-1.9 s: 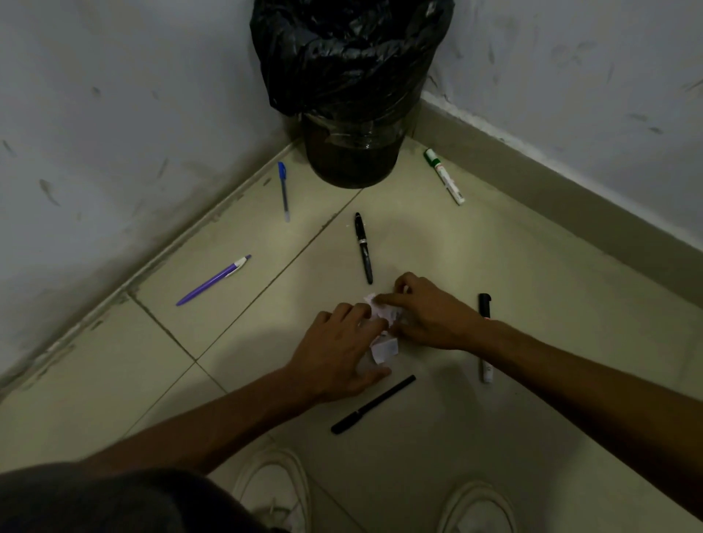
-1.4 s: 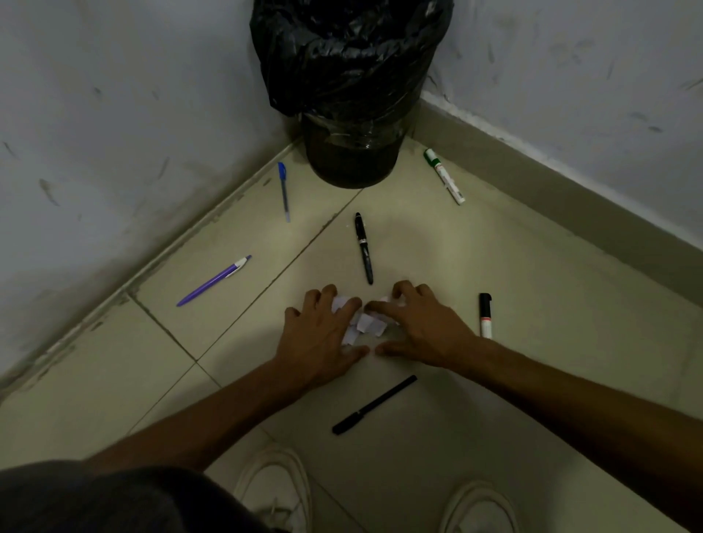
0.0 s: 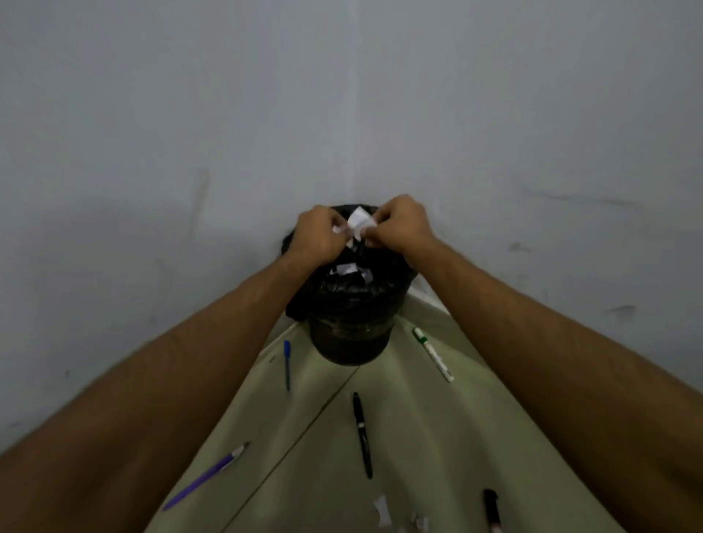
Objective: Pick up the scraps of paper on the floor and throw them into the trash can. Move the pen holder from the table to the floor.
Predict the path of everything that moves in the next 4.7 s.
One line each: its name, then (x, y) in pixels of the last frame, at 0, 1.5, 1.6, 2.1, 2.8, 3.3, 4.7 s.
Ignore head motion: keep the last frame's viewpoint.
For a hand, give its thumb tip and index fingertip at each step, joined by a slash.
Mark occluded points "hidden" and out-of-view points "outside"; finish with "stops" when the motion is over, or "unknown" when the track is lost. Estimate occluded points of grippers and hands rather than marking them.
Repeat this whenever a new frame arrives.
bunch of white paper scraps: (358, 224) (355, 266) stops
white paper scrap: (382, 510) (350, 530) (351, 531) (343, 349) hidden hidden hidden
small white paper scrap: (420, 522) (385, 524) (387, 525) (392, 359) hidden hidden hidden
left hand: (346, 233)/(345, 236) (362, 521)/(361, 509) (357, 520)/(359, 512) (343, 342)/(342, 344) (332, 244)/(337, 231) unknown
right hand: (363, 240)/(369, 237) (387, 523)/(378, 511) (387, 522)/(381, 514) (391, 348)/(391, 344) (381, 244)/(378, 246) unknown

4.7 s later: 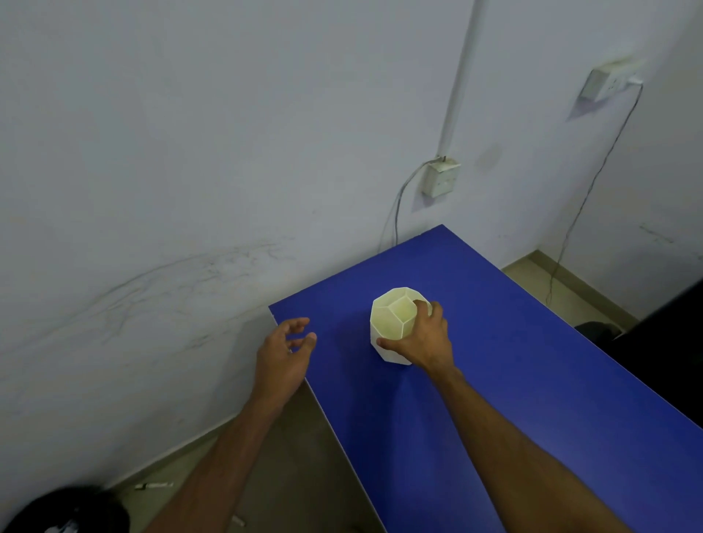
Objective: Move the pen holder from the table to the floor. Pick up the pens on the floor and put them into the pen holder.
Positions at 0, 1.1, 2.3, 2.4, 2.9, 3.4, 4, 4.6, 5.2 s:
white octagonal pen holder: (398, 323) outside outside stops
white marker with black cap: (224, 518) (224, 518) (224, 518) (224, 518) (225, 518) outside outside (121, 531) outside
left hand: (312, 332)/(306, 320) outside outside outside outside outside outside outside outside
right hand: (376, 342)/(415, 303) outside outside/(139, 522) outside/(139, 519) (207, 523)/(210, 510) outside outside (114, 532)/(121, 525) outside

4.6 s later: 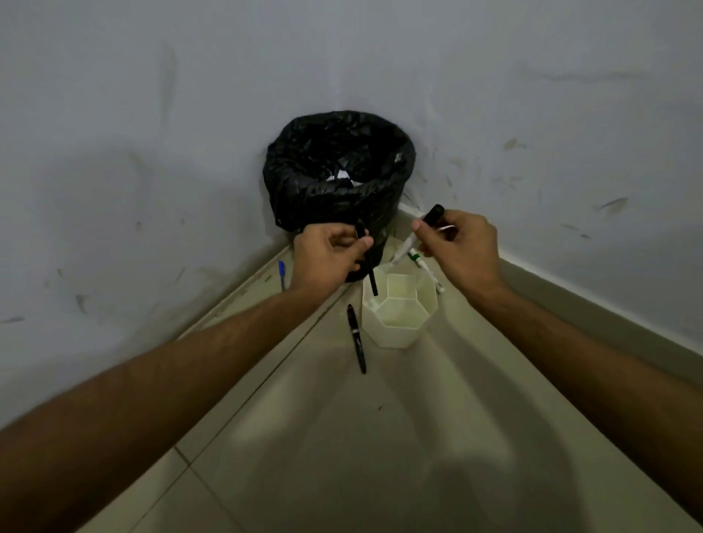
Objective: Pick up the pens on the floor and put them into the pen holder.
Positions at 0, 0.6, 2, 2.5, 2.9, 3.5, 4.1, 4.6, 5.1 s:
white marker with black cap: (416, 234) (388, 273) (379, 299) stops
slim all-black pen: (368, 262) (373, 295) hidden hidden hidden hidden hidden (374, 305) (374, 305)
black pen with silver trim: (357, 339) (357, 339) (336, 335) (439, 287) (423, 297) (418, 314) (411, 319) stops
purple and white pen: hidden hidden (240, 359) (359, 282) (396, 292) (388, 313) (413, 323) stops
white marker with green cap: (426, 270) (426, 270) (426, 270) (426, 270) (426, 270) (426, 270) (426, 270) (420, 261) (456, 271)
left hand: (367, 241)/(363, 234) (377, 301)/(375, 289) (232, 373)/(239, 359) (373, 256)/(381, 251) (397, 284)/(401, 271) (399, 311)/(400, 300) (350, 283)/(354, 281) (295, 272)/(299, 270) (295, 280)/(282, 273)
right hand: (417, 219)/(421, 229) (383, 277)/(377, 268) (328, 344)/(318, 331) (440, 253)/(431, 271) (419, 286)/(420, 284) (415, 320)/(414, 310) (461, 285)/(456, 287) (419, 272)/(422, 260) (447, 276)/(452, 277)

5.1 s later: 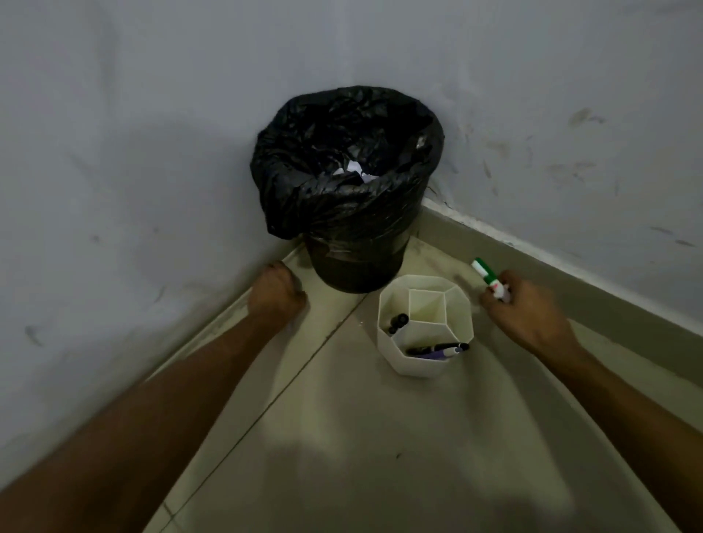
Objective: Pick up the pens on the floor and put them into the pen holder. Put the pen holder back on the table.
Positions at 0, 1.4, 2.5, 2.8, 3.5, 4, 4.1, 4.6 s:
white octagonal pen holder: (424, 324) (424, 324) (425, 322) (464, 284) hidden hidden hidden hidden
white marker with black cap: (398, 323) (398, 323) (396, 323) (418, 277) hidden hidden hidden hidden
slim all-black pen: (391, 331) (391, 331) (388, 330) (405, 280) hidden hidden hidden hidden
black pen with silver trim: (436, 348) (436, 348) (440, 351) (464, 321) hidden hidden hidden hidden
purple and white pen: (439, 354) (439, 354) (440, 356) (455, 326) hidden hidden hidden hidden
blue capped pen: hidden (427, 262) (445, 277) (506, 240) hidden hidden hidden hidden
white marker with green cap: (494, 284) (464, 268) (454, 282) (511, 259) hidden hidden hidden hidden
left hand: (299, 292)/(285, 284) (426, 279)/(428, 266) (372, 270)/(375, 274) (366, 264)/(372, 260) unknown
right hand: (484, 292)/(491, 292) (452, 271)/(453, 262) (470, 319)/(457, 293) (524, 307)/(511, 271) unknown

